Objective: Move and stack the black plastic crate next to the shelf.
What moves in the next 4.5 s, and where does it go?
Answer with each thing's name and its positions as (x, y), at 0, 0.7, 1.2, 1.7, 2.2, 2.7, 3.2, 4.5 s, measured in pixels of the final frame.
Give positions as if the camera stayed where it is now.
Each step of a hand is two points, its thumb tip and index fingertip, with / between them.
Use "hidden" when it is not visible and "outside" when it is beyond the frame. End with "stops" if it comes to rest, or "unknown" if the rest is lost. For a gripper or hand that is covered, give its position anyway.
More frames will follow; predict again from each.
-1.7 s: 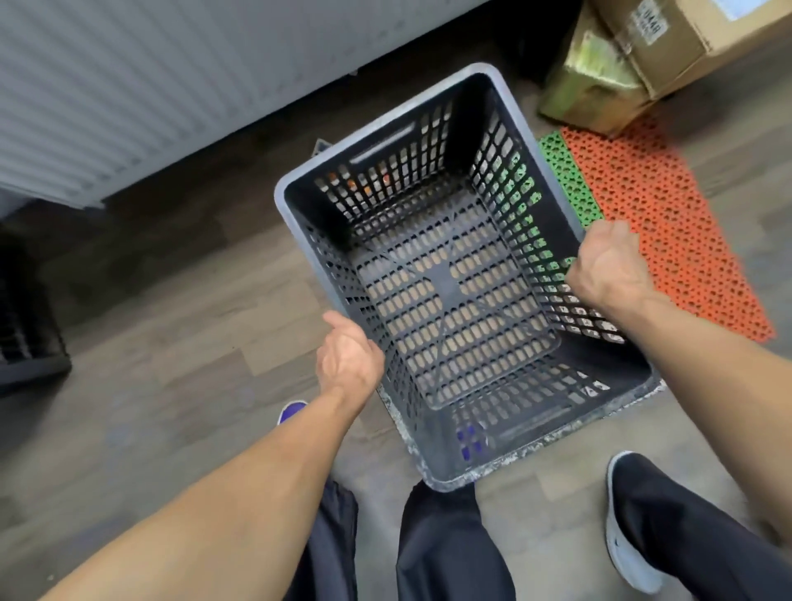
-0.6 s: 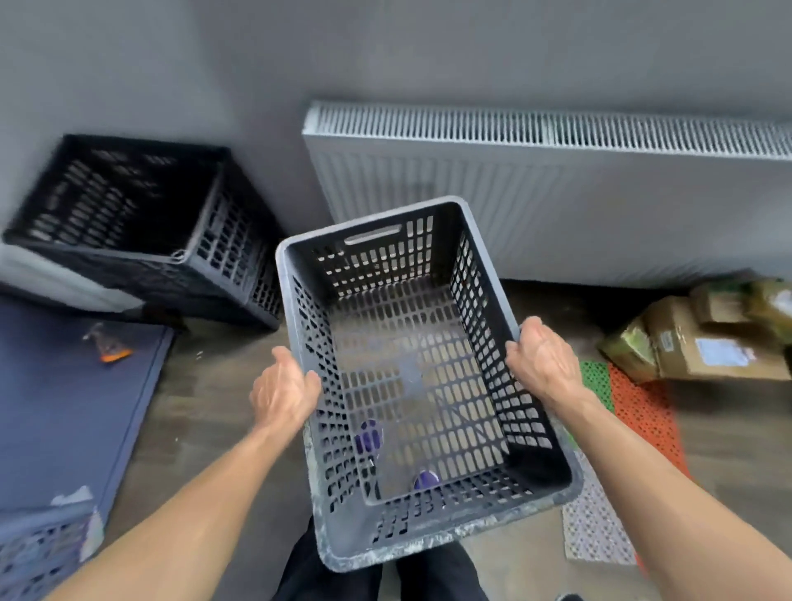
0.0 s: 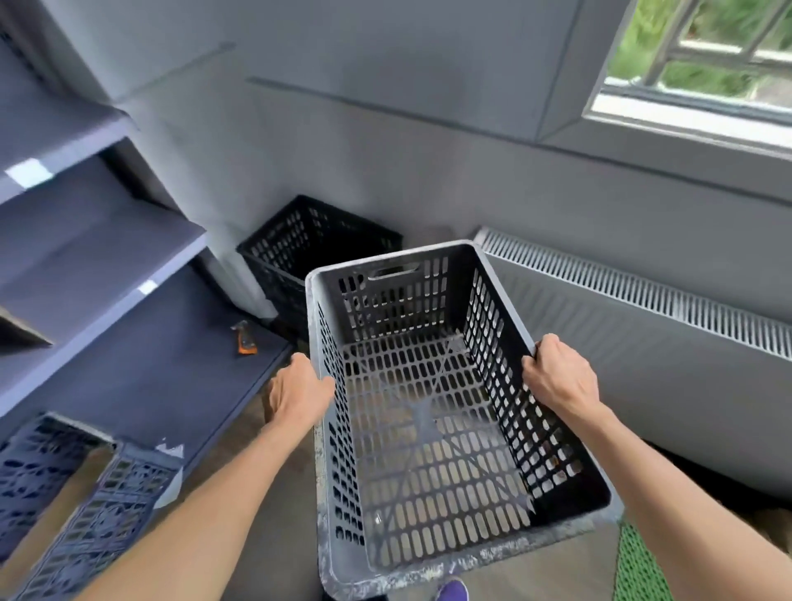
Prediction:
black plastic crate with scuffed rim: (439, 415) (329, 304) (335, 238) (334, 198) (310, 188) (305, 183) (306, 179) (311, 181)
left hand: (319, 375)/(305, 378) (218, 281)/(198, 286) (237, 239)/(226, 246) (253, 207)/(247, 221) (243, 203)/(234, 211) (244, 203)/(238, 211) (246, 198)/(237, 206) (252, 196)/(243, 202)
right hand: (537, 353)/(546, 362) (423, 243)/(429, 247) (394, 183)/(401, 184) (384, 149)/(384, 150) (354, 145)/(357, 147) (344, 142)/(348, 145) (346, 140)/(346, 139) (349, 151)/(349, 150)

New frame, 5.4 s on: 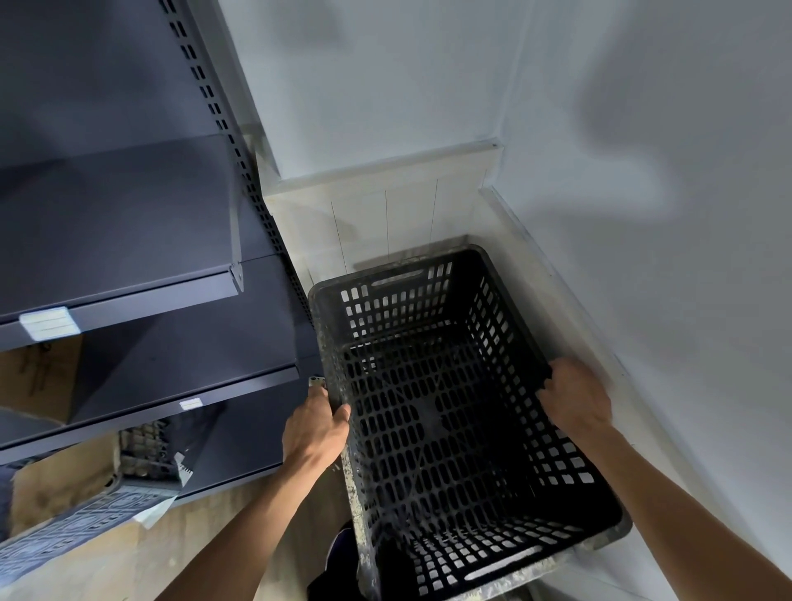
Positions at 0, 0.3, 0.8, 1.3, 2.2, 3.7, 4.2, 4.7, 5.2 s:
black plastic crate with scuffed rim: (448, 415) (452, 421) (454, 420) (452, 425) (454, 413) (422, 430) (408, 430) (407, 443) (411, 440)
left hand: (346, 401)/(330, 404) (350, 403)/(334, 405) (350, 405)/(334, 405) (346, 416)/(325, 402) (347, 414)/(324, 395) (360, 467)/(332, 426) (358, 495)/(366, 458) (368, 537)/(377, 496) (362, 498)/(363, 475)
right hand: (546, 390)/(547, 386) (545, 394)/(551, 389) (547, 394)/(551, 384) (539, 411)/(552, 379) (549, 411)/(556, 381) (456, 519)/(462, 485) (359, 582)/(384, 569) outside outside

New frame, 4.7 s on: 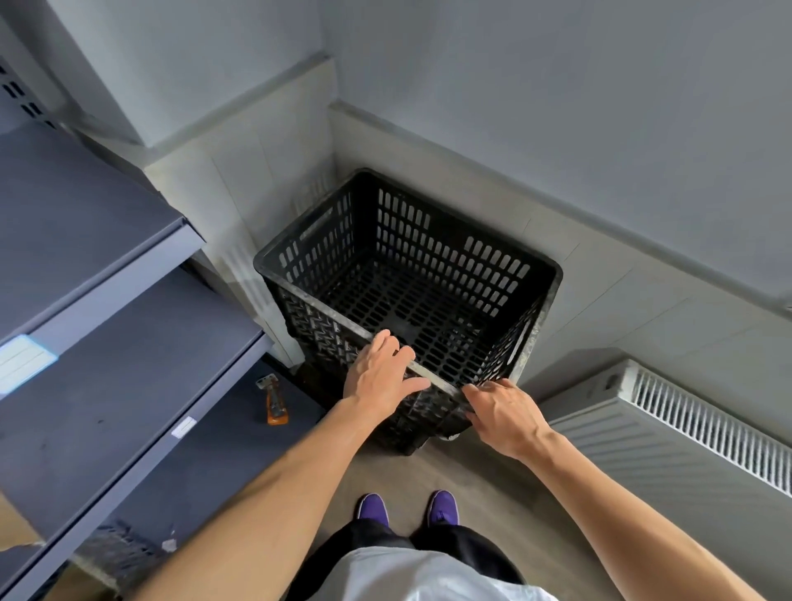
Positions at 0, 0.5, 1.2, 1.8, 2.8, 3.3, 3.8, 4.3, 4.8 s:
black plastic crate with scuffed rim: (408, 300) (409, 297) (401, 292) (412, 293) (418, 289) (416, 282) stops
left hand: (424, 374)/(409, 354) (403, 354)/(391, 348) (352, 311)/(308, 309) (336, 314)/(306, 306) (337, 306)/(306, 299) (329, 309)/(301, 302) (339, 315)/(318, 303) (320, 302)/(309, 295) (322, 310)/(313, 301)
right hand: (466, 404)/(470, 398) (459, 414)/(460, 410) (407, 300)/(417, 300) (412, 229)/(406, 206) (434, 223)/(419, 204) (425, 218)/(419, 205) (431, 216)/(418, 200) (431, 208)/(415, 198) (429, 215)/(416, 202)

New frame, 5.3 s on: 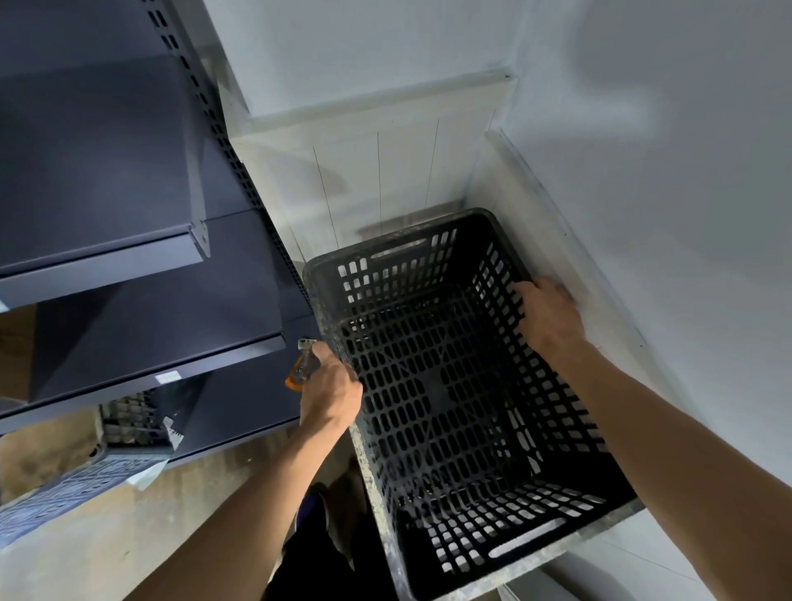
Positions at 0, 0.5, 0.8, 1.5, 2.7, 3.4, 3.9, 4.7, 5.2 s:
black plastic crate with scuffed rim: (458, 394) (441, 391) (440, 390) (438, 397) (440, 394) (442, 394) (443, 402) (433, 391) (429, 392)
left hand: (343, 373)/(325, 352) (327, 342)/(316, 331) (323, 346)/(315, 333) (329, 371)/(307, 349) (329, 367)/(318, 357) (328, 364)/(317, 358) (331, 371)/(319, 362) (329, 382)/(311, 372) (339, 403)/(321, 407)
right hand: (529, 316)/(518, 288) (523, 318)/(510, 301) (517, 322)/(510, 297) (526, 352)/(537, 289) (529, 353)/(535, 292) (526, 351)/(534, 288) (527, 350)/(535, 288) (521, 354)/(533, 290) (437, 431)/(436, 407)

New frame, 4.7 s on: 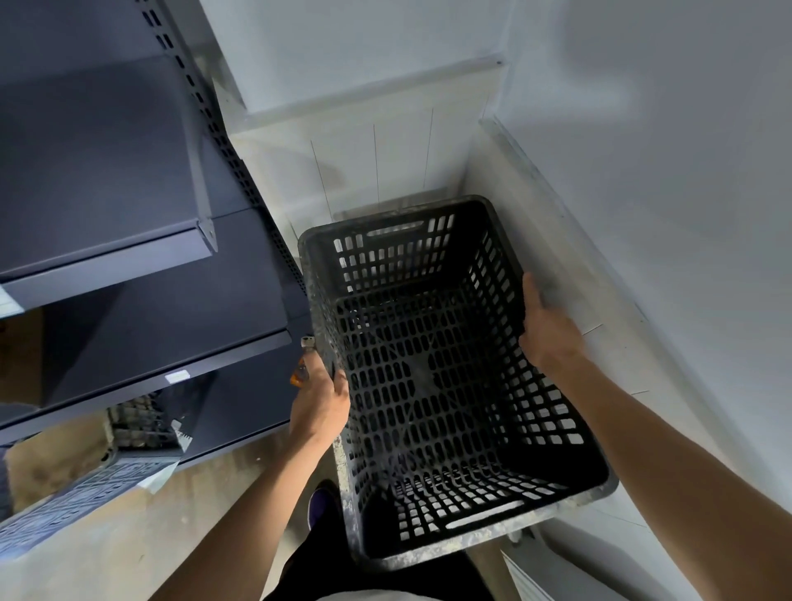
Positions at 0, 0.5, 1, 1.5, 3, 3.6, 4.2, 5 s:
black plastic crate with scuffed rim: (439, 375) (436, 376) (400, 384) (379, 400) (382, 392) (376, 414) (375, 480) (413, 398)
left hand: (338, 372)/(319, 363) (349, 392)/(331, 396) (338, 473)/(345, 411) (346, 493)/(361, 477) (347, 497)/(370, 472) (347, 518)/(369, 482) (344, 563)/(343, 502) (374, 503)/(377, 503)
right hand: (524, 335)/(533, 272) (446, 414)/(443, 391) (363, 477)/(365, 470) (344, 555)/(366, 522) (356, 549)/(373, 525) (375, 568)/(394, 530) outside/(412, 565) (392, 528)/(392, 517)

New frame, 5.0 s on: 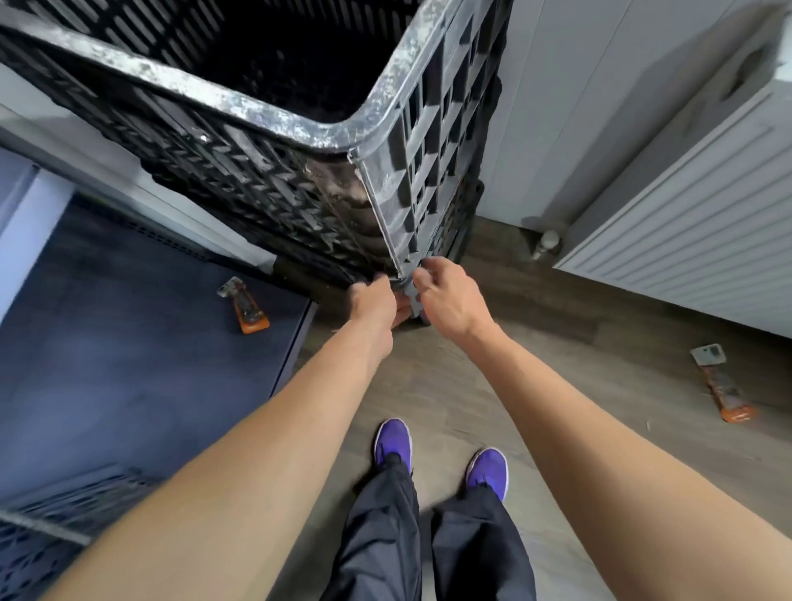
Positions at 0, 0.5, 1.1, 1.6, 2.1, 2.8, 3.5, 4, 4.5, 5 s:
black plastic crate with scuffed rim: (291, 99) (302, 124) (331, 132) (329, 164) (309, 223) (270, 200) (268, 200) (263, 183) (255, 169) (262, 164)
left hand: (384, 279)/(392, 284) (384, 281)/(386, 279) (402, 269)/(414, 268) (399, 262)/(410, 268) (400, 265)/(413, 278) (364, 245)/(396, 268) (364, 254)/(388, 263) (365, 246)/(386, 256) (359, 246)/(385, 255) (263, 230)/(259, 239)
right hand: (420, 269)/(415, 271) (415, 261)/(411, 271) (430, 249)/(436, 259) (427, 244)/(423, 248) (428, 256)/(425, 271) (377, 250)/(386, 246) (393, 259)/(411, 238) (393, 248)/(413, 227) (386, 255)/(398, 238) (387, 256)/(403, 237)

